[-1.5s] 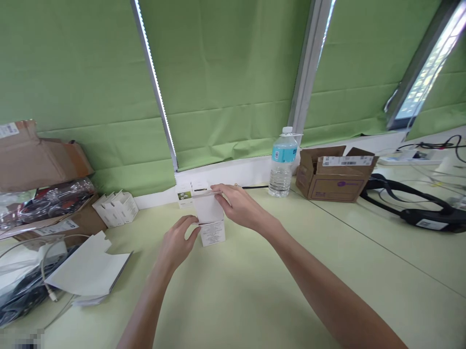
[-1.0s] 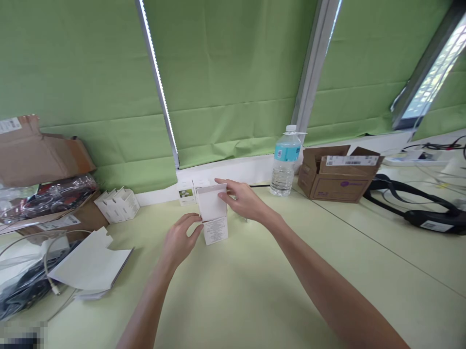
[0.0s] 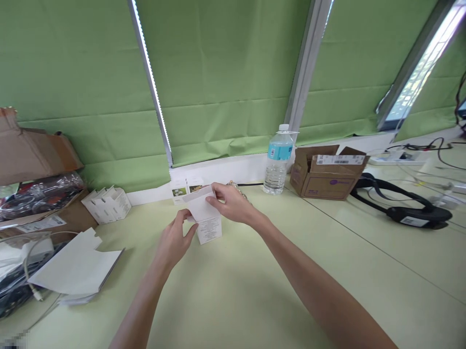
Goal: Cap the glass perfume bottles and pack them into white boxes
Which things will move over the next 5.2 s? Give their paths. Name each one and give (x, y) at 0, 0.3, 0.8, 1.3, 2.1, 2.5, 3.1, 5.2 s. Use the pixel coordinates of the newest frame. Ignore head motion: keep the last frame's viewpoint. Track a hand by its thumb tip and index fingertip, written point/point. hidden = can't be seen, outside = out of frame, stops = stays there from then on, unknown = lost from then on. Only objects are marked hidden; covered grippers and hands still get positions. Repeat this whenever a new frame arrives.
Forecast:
right hand: (211, 200)/(211, 200) (211, 197)/(211, 199) (204, 201)/(201, 196) (206, 198)/(204, 195) (206, 197)/(204, 196) (211, 192)/(210, 194) (209, 193)/(208, 194) (215, 209)/(208, 195)

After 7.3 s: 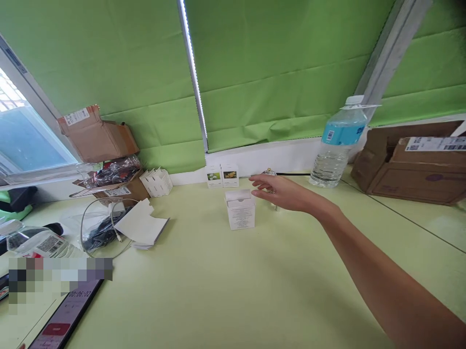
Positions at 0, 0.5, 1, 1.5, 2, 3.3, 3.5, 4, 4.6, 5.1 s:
glass perfume bottle: hidden (285, 200) (285, 200) (284, 196) (286, 200) (281, 223) stops
right hand: (254, 192)/(249, 181) (273, 180)/(266, 177) (293, 193)/(292, 191) (291, 202)/(284, 192) (292, 206)/(292, 201) (302, 233)/(298, 231) (307, 226)/(300, 225) (289, 209)/(285, 207) (285, 214)/(281, 211) (286, 214)/(283, 213)

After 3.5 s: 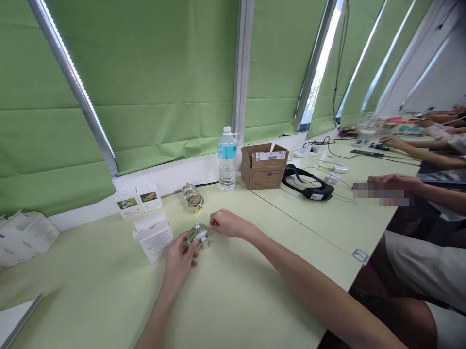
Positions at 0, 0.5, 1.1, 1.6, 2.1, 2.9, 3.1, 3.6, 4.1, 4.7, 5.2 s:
clear perfume bottle cap: (204, 239) (204, 239) (204, 239) (204, 239) (204, 239) (204, 239) (204, 239) hidden hidden (203, 240) (200, 217)
right hand: (215, 228)/(212, 229) (194, 221)/(192, 219) (194, 226)/(191, 224) (194, 226)/(192, 225) (194, 223)/(192, 224) (194, 228)/(193, 231) (194, 227)/(195, 233) (193, 224)/(201, 234) (193, 224)/(201, 236) (200, 248)/(210, 243) (202, 222)/(205, 223)

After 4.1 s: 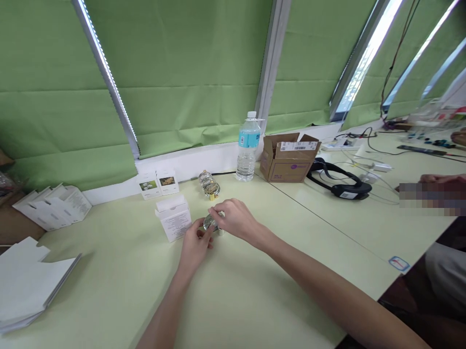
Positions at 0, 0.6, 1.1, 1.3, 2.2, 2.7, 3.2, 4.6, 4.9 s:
white perfume box with picture label: (175, 220) (175, 220) (175, 220) (175, 220) (175, 220) (175, 220) (174, 220) (178, 232) (177, 233)
glass perfume bottle: (210, 223) (211, 221) (211, 221) (212, 222) (214, 223) (212, 224) (216, 222) (169, 207) (167, 214)
clear perfume bottle cap: hidden (220, 227) (220, 205) (218, 210) (216, 211) (214, 212) (214, 211) (178, 193) (173, 204)
left hand: (214, 227)/(213, 222) (213, 226)/(209, 219) (213, 227)/(212, 220) (215, 228)/(213, 221) (215, 229)/(213, 222) (214, 228)/(213, 221) (184, 224)/(182, 214) (160, 237)/(167, 226) (160, 236)/(165, 225)
right hand: (213, 210)/(220, 223) (218, 234)/(227, 231) (223, 209)/(225, 211) (219, 212)/(222, 213) (228, 214)/(216, 209) (223, 218)/(215, 207) (216, 228)/(217, 220) (172, 213)/(177, 204) (170, 221)/(177, 213)

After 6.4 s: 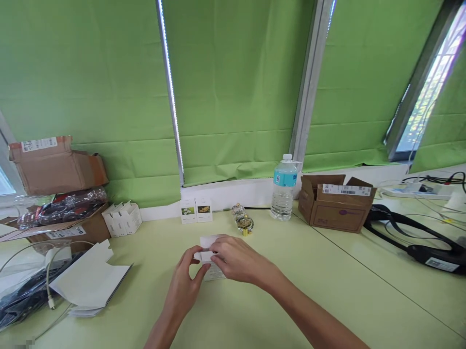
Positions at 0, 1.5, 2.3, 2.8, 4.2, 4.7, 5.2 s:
right hand: (216, 258)/(212, 260) (224, 243)/(222, 245) (220, 243)/(215, 230) (223, 248)/(218, 244) (222, 261)/(227, 262) (219, 290)/(214, 269) (216, 270)/(212, 258)

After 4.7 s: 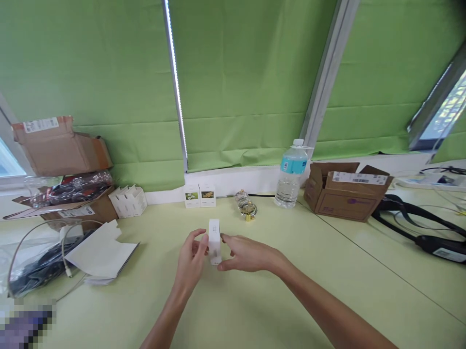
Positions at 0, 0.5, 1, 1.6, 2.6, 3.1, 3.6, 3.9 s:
white perfume box with picture label: (214, 242) (211, 239) (209, 233) (191, 200) stops
white perfume box: (138, 201) (138, 201) (138, 201) (138, 201) (136, 200) (134, 200) (195, 209) (209, 218)
left hand: (208, 240)/(207, 231) (209, 250)/(204, 236) (200, 243)/(197, 237) (193, 238)/(195, 236) unknown
right hand: (222, 269)/(218, 250) (219, 251)/(215, 241) (215, 240)/(214, 231) (196, 207)/(199, 205) (130, 219)/(133, 211) (133, 216)/(131, 215) (184, 223)/(183, 222) (189, 234)/(191, 232)

